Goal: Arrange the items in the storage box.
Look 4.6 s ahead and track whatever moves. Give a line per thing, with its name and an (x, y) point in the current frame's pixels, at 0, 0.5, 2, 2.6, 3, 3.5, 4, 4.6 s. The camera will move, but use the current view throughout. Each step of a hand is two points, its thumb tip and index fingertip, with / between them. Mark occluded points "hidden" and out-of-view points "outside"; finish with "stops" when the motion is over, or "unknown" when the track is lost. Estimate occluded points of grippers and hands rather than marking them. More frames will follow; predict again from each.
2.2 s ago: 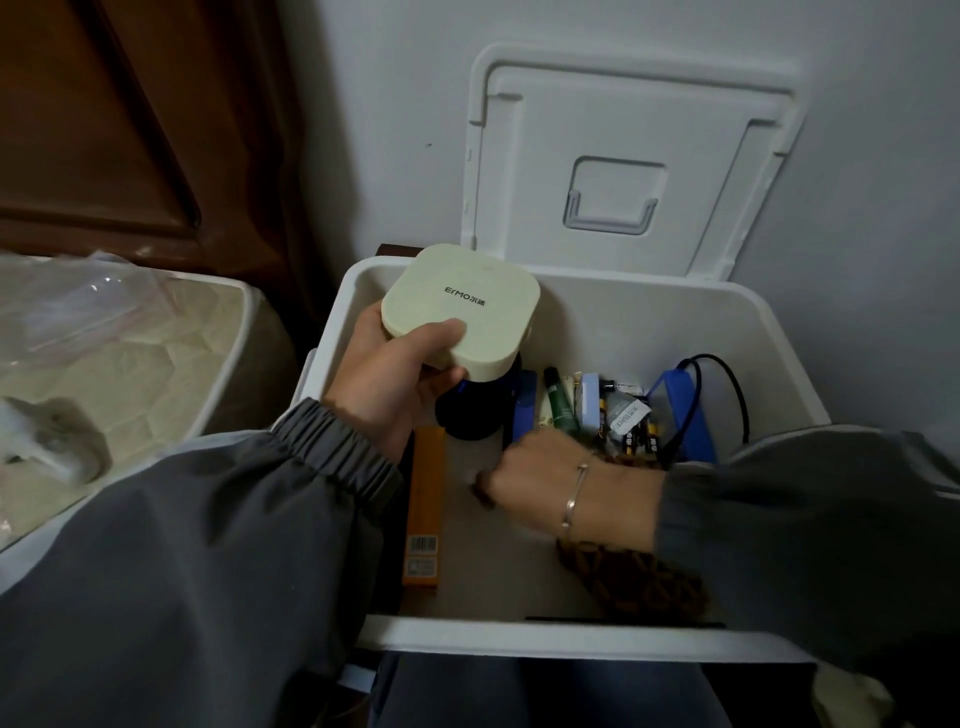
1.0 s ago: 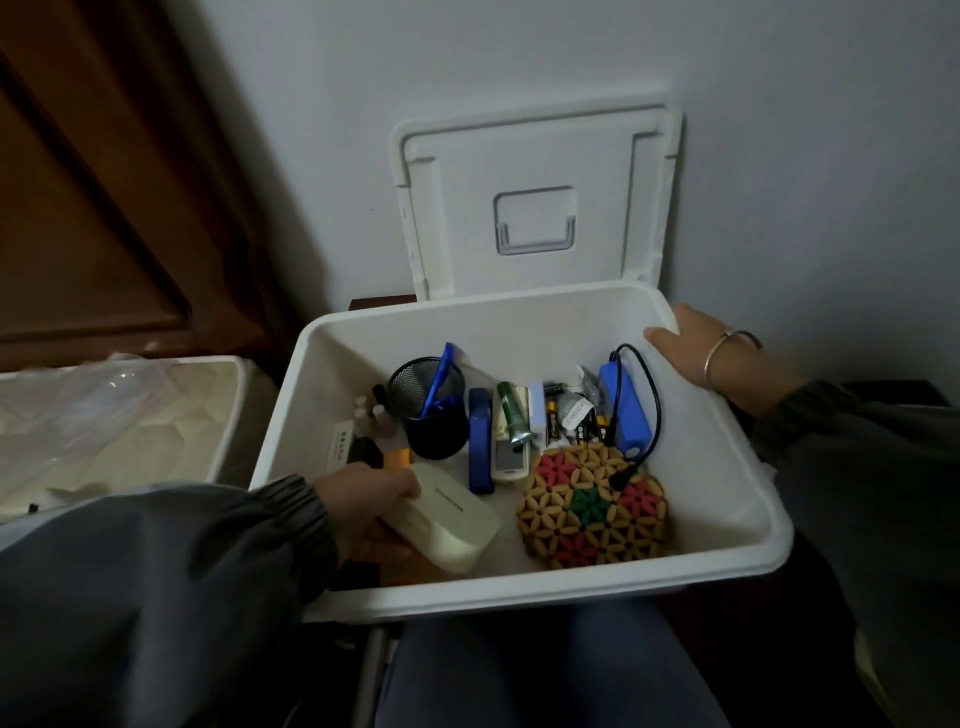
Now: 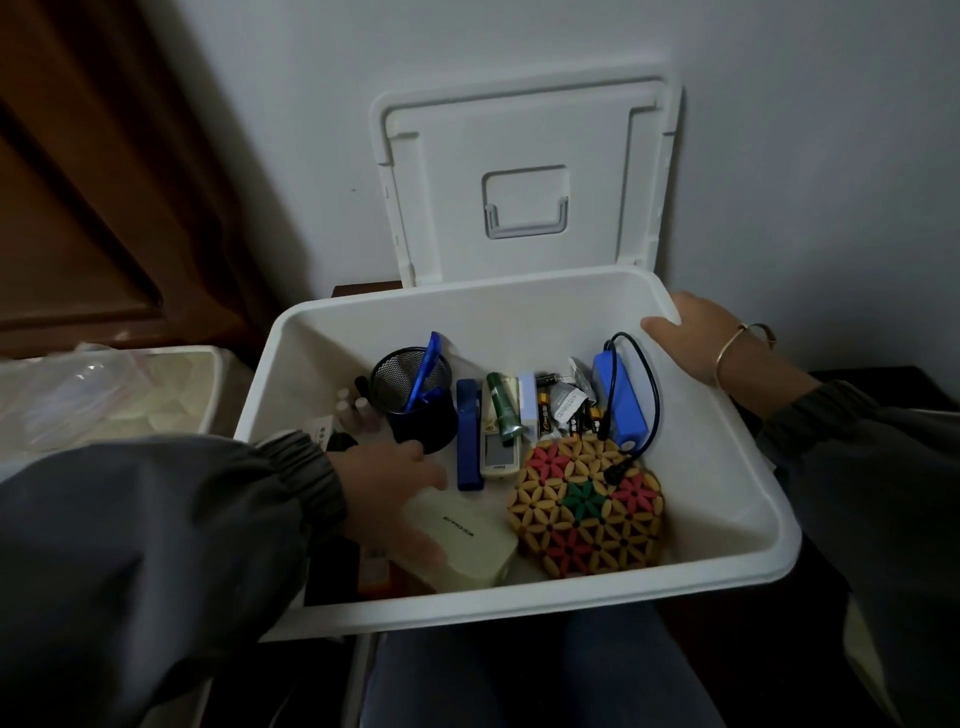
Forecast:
cream rounded square case: (459, 539) (467, 545) (465, 561) stops
small pale blue plastic box: (528, 404) (528, 404) (528, 404) (528, 404) (528, 404) (515, 427) (500, 456) (457, 518)
left hand: (455, 555)/(451, 485) (445, 593)/(475, 494) (531, 507)/(521, 494) (535, 512)/(535, 505) (536, 472)/(517, 477) (543, 418)/(537, 369) (510, 491)/(509, 408) (541, 439)/(529, 404)

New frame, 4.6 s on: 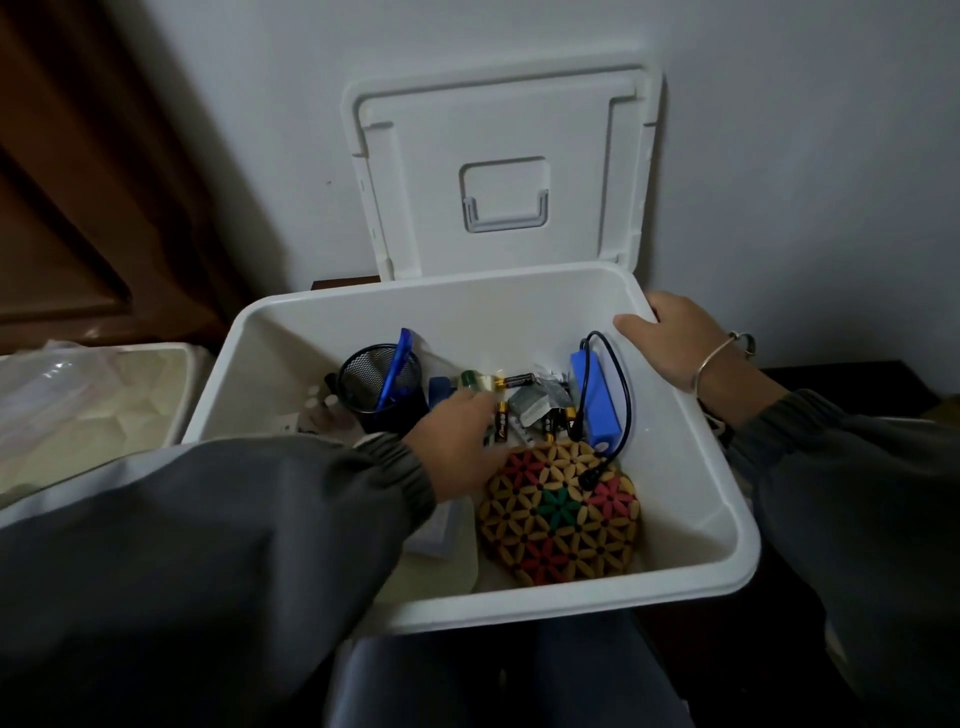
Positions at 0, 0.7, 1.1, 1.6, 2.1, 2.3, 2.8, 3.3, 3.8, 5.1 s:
small gray packet with white label: (552, 390) (555, 383) (557, 379) (559, 376) (523, 338) (495, 371) (528, 298) (484, 337) (472, 344) (456, 415)
small gray packet with white label: (531, 407) hidden hidden (543, 419) (503, 392) (472, 427) (460, 361) (476, 363) (475, 358) (464, 422)
left hand: (514, 438)/(503, 403) (553, 390)/(533, 404) (548, 399)/(539, 395) (558, 402)/(552, 403) (527, 372)/(505, 375) (504, 406)/(479, 403) (451, 347)/(461, 353) (462, 349)/(479, 342) (468, 344)/(481, 335) (214, 360)/(177, 324)
right hand: (616, 313)/(628, 329) (616, 310)/(621, 326) (617, 312)/(620, 325) (616, 314)/(623, 329) (575, 286)/(588, 254) (488, 344)/(486, 334) (542, 283)/(536, 290) (497, 332)/(496, 335) (490, 342)/(505, 340) (471, 407)/(470, 406)

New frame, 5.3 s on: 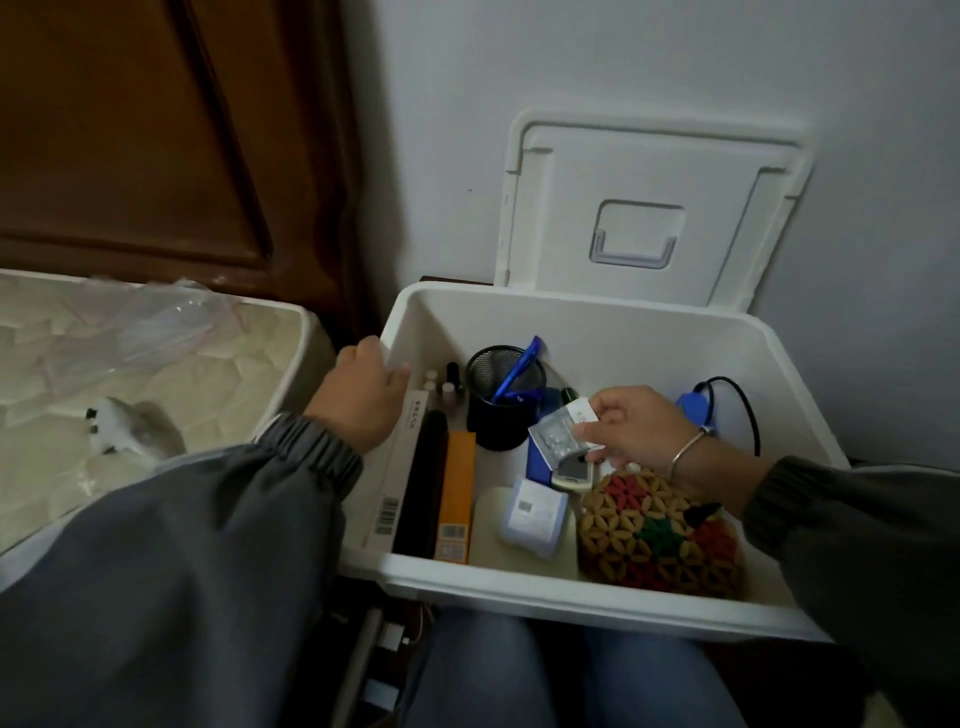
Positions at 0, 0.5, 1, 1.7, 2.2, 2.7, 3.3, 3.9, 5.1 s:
small gray packet with white label: (564, 431) (504, 446) (496, 456) (488, 463) (491, 465) hidden hidden hidden hidden
small gray packet with white label: (567, 438) (504, 455) (496, 465) (488, 470) (491, 471) hidden hidden hidden hidden
left hand: (403, 362)/(382, 362) (398, 358)/(385, 356) (401, 359)/(385, 354) (403, 363)/(382, 349) (404, 366)/(382, 345) (631, 403)/(629, 381) (611, 432)/(595, 418) (654, 453)/(626, 423) (641, 434)/(626, 422)
right hand: (575, 428)/(575, 427) (510, 440)/(513, 439) (499, 448)/(504, 444) (490, 462)/(496, 461) (561, 418)/(556, 424) (743, 347)/(758, 319) (742, 351)/(749, 319) (748, 354)/(749, 321) (752, 352)/(748, 322)

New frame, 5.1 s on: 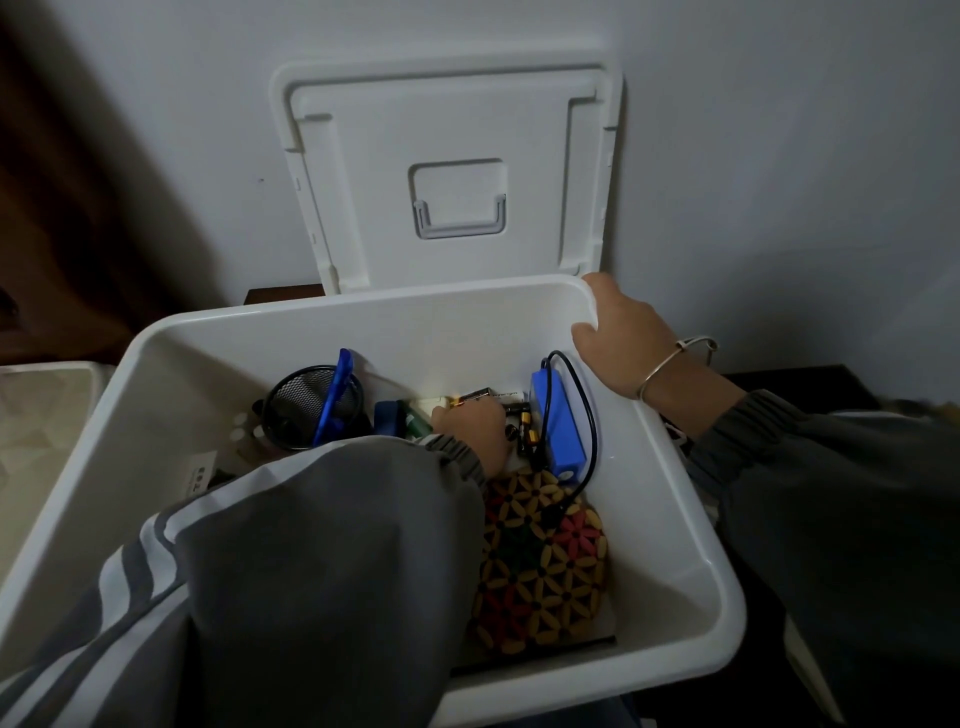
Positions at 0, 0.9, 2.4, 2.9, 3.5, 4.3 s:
left hand: (502, 425)/(490, 413) (514, 414)/(523, 396) (501, 409)/(482, 403) (497, 412)/(488, 415) (494, 413)/(494, 397) (527, 446)/(533, 426)

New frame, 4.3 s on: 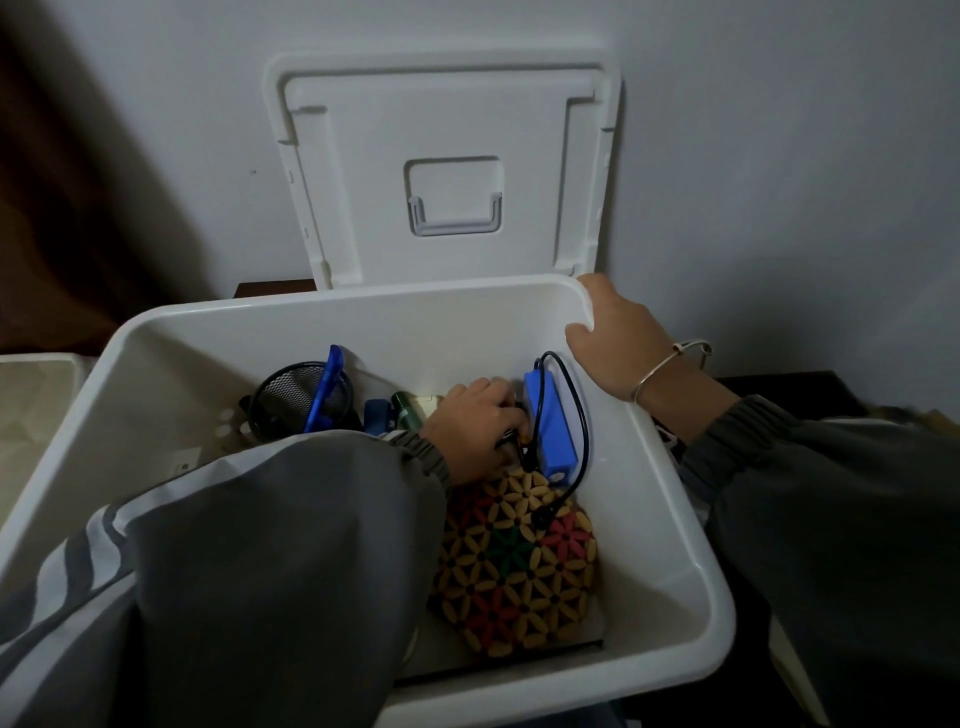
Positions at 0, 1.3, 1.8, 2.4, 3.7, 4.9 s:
left hand: (518, 447)/(525, 426) (486, 434)/(479, 420) (484, 416)/(483, 400) (470, 415)/(474, 405) (485, 394)/(490, 372) (477, 443)/(480, 428)

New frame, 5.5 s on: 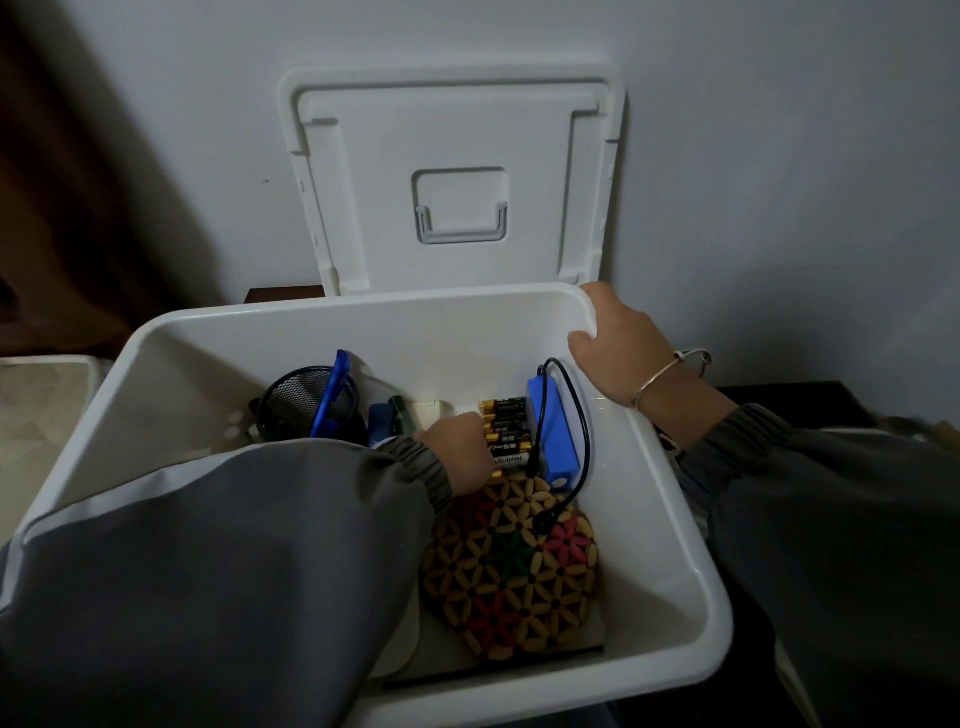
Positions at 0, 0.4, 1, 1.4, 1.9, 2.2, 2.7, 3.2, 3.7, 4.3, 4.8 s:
white-labelled battery: hidden (475, 449) (482, 436) (487, 428) (504, 415) stops
left hand: (480, 447)/(480, 426) (456, 441)/(484, 421) (475, 451)/(484, 439) (473, 418)/(484, 402) (480, 414)/(487, 405) (474, 424)/(479, 426) (451, 428)/(440, 423) (458, 442)/(451, 431) (500, 434)/(496, 415) (496, 425)/(508, 402) (438, 389)/(464, 369)

